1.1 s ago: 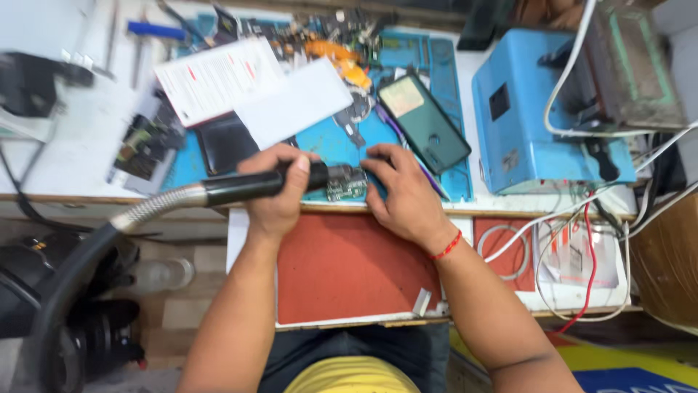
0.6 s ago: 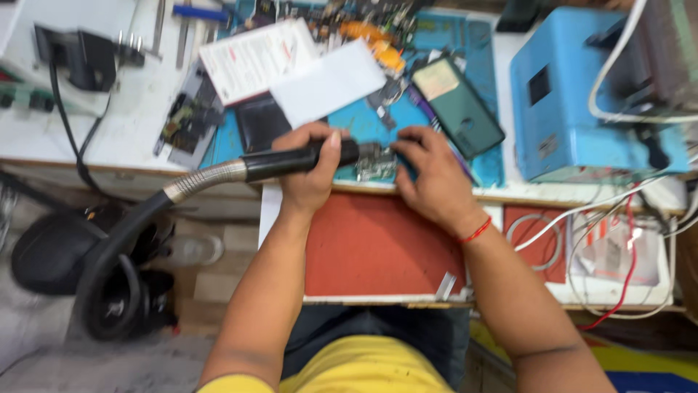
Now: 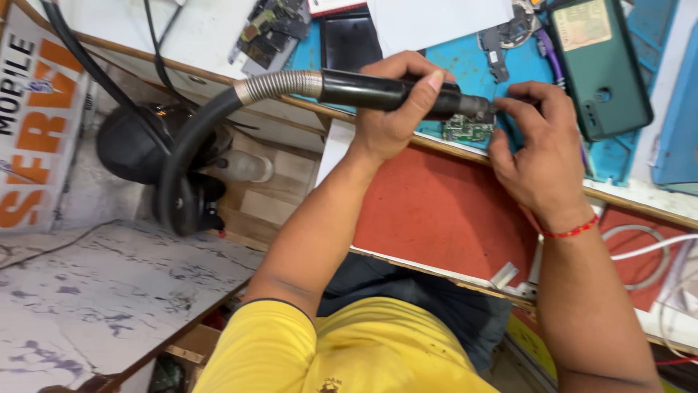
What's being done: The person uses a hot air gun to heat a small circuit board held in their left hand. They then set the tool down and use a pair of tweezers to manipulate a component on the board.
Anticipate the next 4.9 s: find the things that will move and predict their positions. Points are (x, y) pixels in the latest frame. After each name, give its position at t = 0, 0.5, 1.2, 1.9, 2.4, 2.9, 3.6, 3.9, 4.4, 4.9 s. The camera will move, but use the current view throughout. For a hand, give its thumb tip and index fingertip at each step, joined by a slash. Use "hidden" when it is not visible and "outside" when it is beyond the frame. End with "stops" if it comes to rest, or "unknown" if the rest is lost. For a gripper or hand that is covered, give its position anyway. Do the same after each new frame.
black hot air gun with hose: (376, 93) (418, 115) (248, 75) outside outside stops
purple toothbrush: (557, 74) (557, 74) (557, 74) (557, 74) (557, 74) (565, 90) (554, 131) (479, 182) (472, 163) (468, 154)
left hand: (440, 77)/(445, 82) (480, 110)/(477, 85) (205, 113)/(218, 91) outside (362, 117)/(355, 118) (468, 151)/(450, 116) (469, 164)/(458, 121) (450, 165)/(455, 123) (459, 149)/(449, 113) (461, 147)/(452, 114)
right hand: (499, 133)/(501, 108) (476, 137)/(520, 76) (479, 131)/(519, 99) (526, 115)/(557, 96) (565, 134)/(586, 113) (559, 130)/(572, 114) (560, 171)/(573, 156) (479, 214)/(485, 169) (491, 185)/(482, 142) (491, 180)/(484, 139)

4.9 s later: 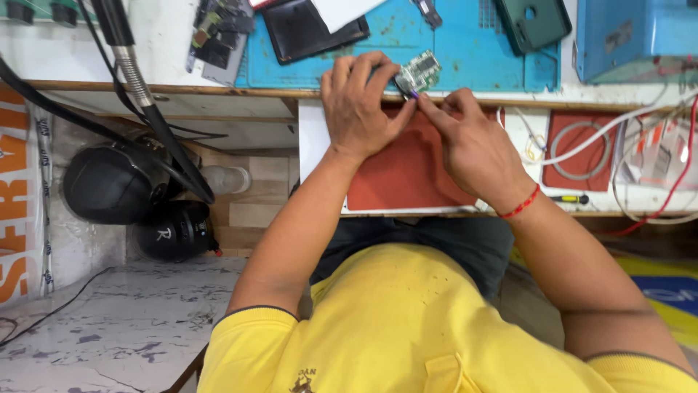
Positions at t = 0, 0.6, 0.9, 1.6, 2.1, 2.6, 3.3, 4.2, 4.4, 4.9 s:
small green circuit board: (418, 73) (408, 79) (410, 77) (417, 85) (420, 87) (417, 83) stops
purple toothbrush: (420, 99) (444, 67) (443, 98) (431, 75) (420, 77) (415, 84) (429, 89) (420, 88) (425, 82) (436, 69)
left hand: (414, 99)/(398, 70) (405, 102)/(386, 72) (403, 101)/(384, 73) (418, 112)/(393, 83) (425, 117)/(400, 81) (416, 112)/(396, 76) (413, 106)/(392, 73) (412, 109)/(394, 79) stops
right hand: (448, 121)/(432, 85) (448, 119)/(430, 83) (456, 120)/(428, 87) (460, 127)/(438, 93) (462, 130)/(440, 98) (451, 127)/(429, 99) (455, 130)/(436, 97) (446, 130)/(430, 98) (446, 124)/(428, 89) (461, 129)/(438, 97)

